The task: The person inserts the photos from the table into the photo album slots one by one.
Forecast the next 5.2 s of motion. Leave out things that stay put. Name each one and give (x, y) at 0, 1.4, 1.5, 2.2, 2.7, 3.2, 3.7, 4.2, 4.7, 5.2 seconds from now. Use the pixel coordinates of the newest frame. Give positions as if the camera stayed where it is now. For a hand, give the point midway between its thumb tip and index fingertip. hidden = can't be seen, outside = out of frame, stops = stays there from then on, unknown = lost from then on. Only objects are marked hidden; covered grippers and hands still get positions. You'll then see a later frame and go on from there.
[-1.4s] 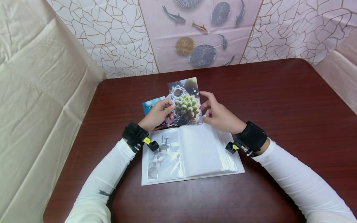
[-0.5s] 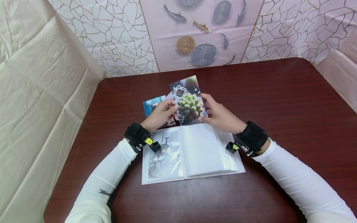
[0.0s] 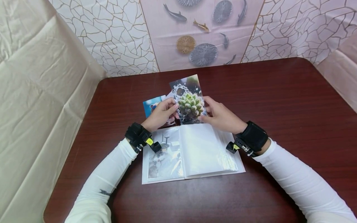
succulent plant photo: (189, 102) (190, 106) (190, 107) (190, 107) (189, 109) (190, 111) (190, 112) (191, 114) (191, 116) (192, 117)
left hand: (181, 107) (182, 114) (182, 115) (178, 97) (179, 98) (179, 99) (180, 99) (181, 101) stops

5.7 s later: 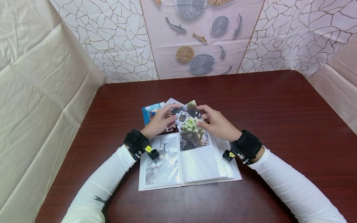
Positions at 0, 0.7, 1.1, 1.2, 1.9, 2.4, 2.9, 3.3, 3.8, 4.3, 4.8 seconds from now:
succulent plant photo: (191, 126) (192, 130) (192, 131) (193, 132) (193, 134) (193, 135) (193, 138) (193, 139) (193, 141) (194, 143) (194, 145)
left hand: (183, 111) (185, 114) (185, 115) (185, 115) (186, 117) (187, 117) (187, 118) (187, 119) (187, 120) (187, 122) (188, 123)

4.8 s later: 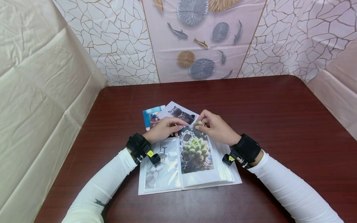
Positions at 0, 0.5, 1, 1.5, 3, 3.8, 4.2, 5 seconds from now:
succulent plant photo: (195, 147) (196, 150) (196, 152) (197, 156) hidden hidden hidden hidden
left hand: (189, 126) (189, 128) (190, 131) (190, 132) (178, 129) (163, 132) (162, 135) (163, 138)
right hand: (201, 126) (201, 126) (201, 128) (200, 128) (194, 127) (192, 119) (189, 112) (185, 110)

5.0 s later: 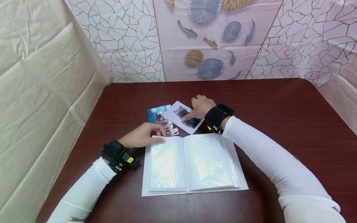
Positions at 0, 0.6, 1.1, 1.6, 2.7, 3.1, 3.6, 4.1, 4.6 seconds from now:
gray cat photo: (185, 117) (185, 117) (185, 116) (186, 112) (174, 112) stops

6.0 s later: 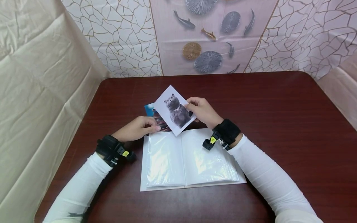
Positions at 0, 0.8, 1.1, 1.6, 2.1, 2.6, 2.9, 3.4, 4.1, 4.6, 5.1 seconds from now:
gray cat photo: (175, 110) (171, 98) (169, 101) (167, 106) (164, 109) (164, 110) (163, 111) (162, 113) stops
right hand: (188, 107) (188, 108) (188, 109) (186, 113) (184, 115) (183, 116) (182, 118) (181, 121) (181, 121) (182, 124) (179, 101)

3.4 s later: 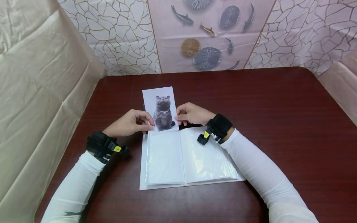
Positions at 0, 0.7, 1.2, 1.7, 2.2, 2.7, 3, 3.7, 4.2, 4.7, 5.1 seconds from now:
gray cat photo: (161, 111) (161, 111) (162, 113) (162, 113) (163, 113) (164, 115) (164, 116) (164, 120) (163, 123) (164, 126) (164, 128)
left hand: (157, 127) (157, 127) (157, 127) (157, 127) (157, 127) (157, 127) (157, 128) (157, 127) (160, 118) stops
right hand: (180, 120) (180, 119) (180, 122) (177, 99) (172, 96) (174, 98) (174, 99) (174, 102) (174, 105) (174, 108) (174, 110)

